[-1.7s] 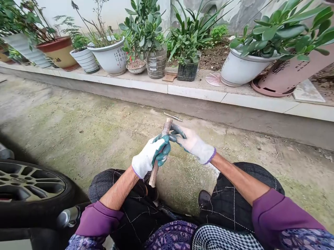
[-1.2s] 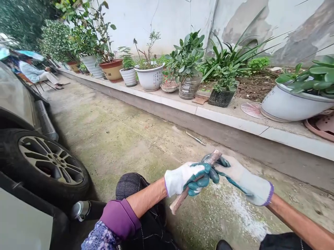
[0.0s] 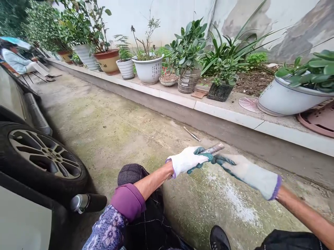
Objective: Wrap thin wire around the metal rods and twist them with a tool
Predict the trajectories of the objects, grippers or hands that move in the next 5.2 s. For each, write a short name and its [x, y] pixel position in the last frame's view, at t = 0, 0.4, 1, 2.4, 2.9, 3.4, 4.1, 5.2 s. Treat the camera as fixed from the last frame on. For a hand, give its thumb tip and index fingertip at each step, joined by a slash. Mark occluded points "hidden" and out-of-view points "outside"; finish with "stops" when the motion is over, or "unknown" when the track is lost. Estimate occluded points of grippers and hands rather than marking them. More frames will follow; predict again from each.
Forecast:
thick wooden rod wound with wire: [197, 157] [210, 188] [192, 163] [198, 157] [211, 177] [201, 181] [198, 159] [202, 161]
left hand: [212, 158]/[206, 162] [217, 197]/[208, 191] [203, 169]/[200, 165] [208, 165]/[204, 163] [213, 184]/[210, 179] [202, 183]/[201, 183] [207, 165]/[212, 155] [217, 165]/[208, 169]
right hand: [218, 160]/[213, 163] [219, 171]/[219, 176] [214, 174]/[210, 176] [212, 168]/[210, 172] unknown

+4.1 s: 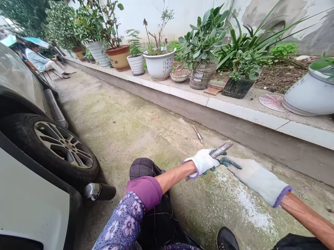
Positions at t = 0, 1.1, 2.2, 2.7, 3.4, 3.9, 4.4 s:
thick wooden rod wound with wire: [210, 158] [215, 160] [216, 173] [218, 160] [216, 158] [213, 164] [212, 126]
left hand: [220, 164]/[225, 155] [232, 165]/[222, 169] [208, 170]/[210, 171] [213, 162]/[213, 161] [213, 161]/[212, 161] [204, 164]/[205, 166] [224, 133]/[232, 130]

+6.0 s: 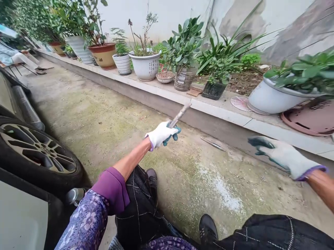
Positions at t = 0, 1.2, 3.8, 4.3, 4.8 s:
thick wooden rod wound with wire: [172, 124] [212, 155] [215, 173] [201, 171] [206, 150]
left hand: [181, 130]/[178, 130] [202, 158]/[204, 157] [207, 178]/[204, 176] [194, 168]/[196, 170] [201, 155]/[201, 156]
right hand: [256, 148]/[247, 143] [222, 151]/[218, 153] unknown

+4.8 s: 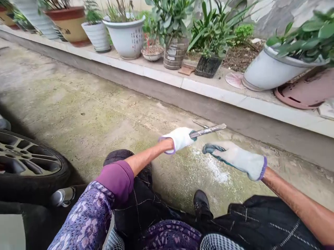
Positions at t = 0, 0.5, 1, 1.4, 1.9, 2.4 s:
thick wooden rod wound with wire: [197, 134] [200, 147] [193, 136] [203, 152] [190, 149] [195, 133]
left hand: [193, 139]/[192, 140] [193, 148]/[193, 149] [189, 141]/[190, 141] [198, 157]/[197, 157] [184, 148]/[185, 149] [193, 142]/[195, 140]
right hand: [204, 148]/[202, 153] [218, 137]/[211, 140] [203, 148]/[198, 150] [213, 151]/[209, 150] [207, 152]/[205, 154] unknown

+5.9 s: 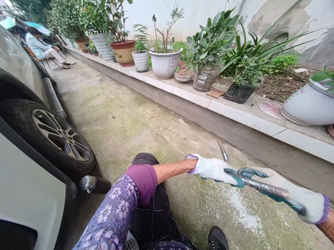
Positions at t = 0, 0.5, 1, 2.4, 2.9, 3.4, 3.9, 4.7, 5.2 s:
thick wooden rod wound with wire: [243, 180] [225, 173] [231, 155] [227, 187] [221, 170] [228, 158] [229, 143] [237, 160] [245, 186]
left hand: [241, 188]/[230, 184] [224, 178]/[220, 176] [236, 163]/[230, 164] [227, 194]/[221, 189] [222, 175]/[219, 173] [237, 171]/[231, 165] [238, 153]/[239, 149] [237, 172]/[236, 170] [252, 205]/[245, 205]

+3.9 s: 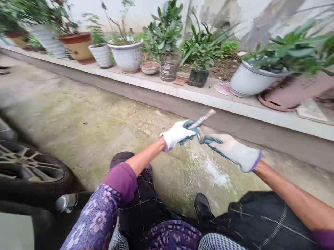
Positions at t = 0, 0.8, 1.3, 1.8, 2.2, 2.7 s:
thick wooden rod wound with wire: [193, 126] [201, 140] [209, 159] [195, 146] [188, 144] [191, 134]
left hand: [200, 133]/[202, 130] [202, 150]/[202, 148] [215, 173]/[211, 175] [199, 156]/[194, 158] [184, 145]/[185, 146] [189, 140]/[188, 139]

